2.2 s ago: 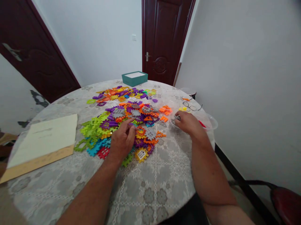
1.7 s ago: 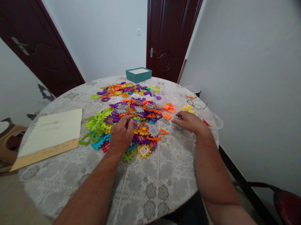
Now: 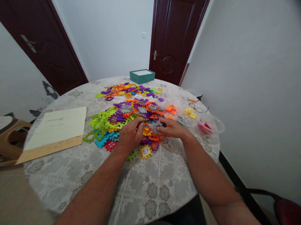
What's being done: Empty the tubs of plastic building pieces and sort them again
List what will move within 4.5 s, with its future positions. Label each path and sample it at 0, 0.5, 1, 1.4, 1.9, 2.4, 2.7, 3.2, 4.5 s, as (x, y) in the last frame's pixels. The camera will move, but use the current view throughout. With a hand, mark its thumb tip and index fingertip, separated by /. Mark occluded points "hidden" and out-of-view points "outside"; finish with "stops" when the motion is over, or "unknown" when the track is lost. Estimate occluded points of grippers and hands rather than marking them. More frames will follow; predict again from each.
grey plastic gear piece: (156, 127) (160, 117) (185, 112) hidden hidden hidden hidden hidden hidden
grey plastic gear piece: hidden (147, 123) (146, 123) (149, 123) (159, 117) (183, 115) hidden hidden hidden
left hand: (143, 125)/(145, 121) (144, 124)/(144, 119) (142, 124)/(143, 117) (145, 126)/(145, 120) (147, 126)/(147, 123) (136, 119)/(136, 117) (136, 119)/(136, 117) (138, 121)/(140, 119) (145, 127)/(147, 125)
right hand: (157, 130)/(157, 129) (159, 118)/(159, 119) (186, 112)/(186, 106) (179, 110)/(175, 108) (162, 117)/(160, 115) (186, 110)/(184, 109) (165, 118)/(161, 117) (168, 125)/(165, 123) (154, 133)/(152, 129)

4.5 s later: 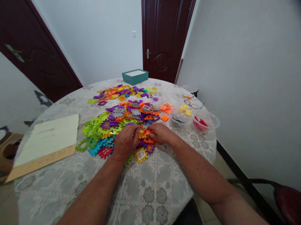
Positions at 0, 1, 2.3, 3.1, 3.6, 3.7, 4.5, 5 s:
bunch of orange plastic pegs: (150, 133) (150, 130) (157, 123) hidden hidden hidden hidden hidden
right hand: (149, 134)/(148, 131) (149, 133)/(148, 130) (157, 125)/(154, 123) (160, 124)/(159, 122) (161, 125)/(160, 124) (162, 125)/(161, 123) (158, 122)/(160, 113) (160, 122)/(161, 120)

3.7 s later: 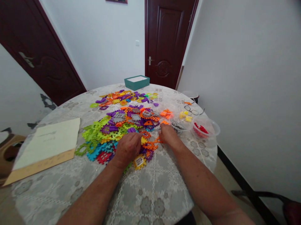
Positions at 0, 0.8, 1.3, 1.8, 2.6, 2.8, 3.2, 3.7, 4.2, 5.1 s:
bunch of orange plastic pegs: hidden hidden hidden (158, 128) (144, 134) (144, 134) (142, 131) (141, 131) (170, 107) (165, 115)
left hand: (140, 139)/(144, 137) (141, 138)/(144, 138) (140, 138)/(144, 137) (140, 139)/(144, 138) (144, 141)/(143, 131) (144, 139)/(143, 133) (139, 136)/(137, 130) (140, 137)/(140, 132) (124, 131)/(126, 129) (116, 137)/(118, 134)
right hand: (162, 131)/(161, 128) (158, 128)/(161, 119) (160, 128)/(161, 126) (159, 129)/(159, 124) (143, 129)/(142, 130) (142, 129)/(141, 132) (150, 132)/(142, 124) (142, 133)/(139, 130) (168, 109)/(169, 105) (156, 136)/(154, 130)

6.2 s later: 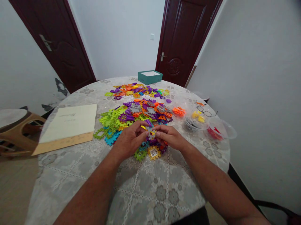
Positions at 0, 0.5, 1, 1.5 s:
small grey plastic gear piece: (152, 134) (153, 131) (163, 125) (201, 116)
left hand: (149, 132)/(149, 127) (149, 130)/(147, 132) (145, 128)/(145, 129) (138, 124)/(138, 123)
right hand: (155, 133)/(152, 134) (158, 128)/(154, 125) (169, 121)/(168, 120) (202, 116)/(200, 113)

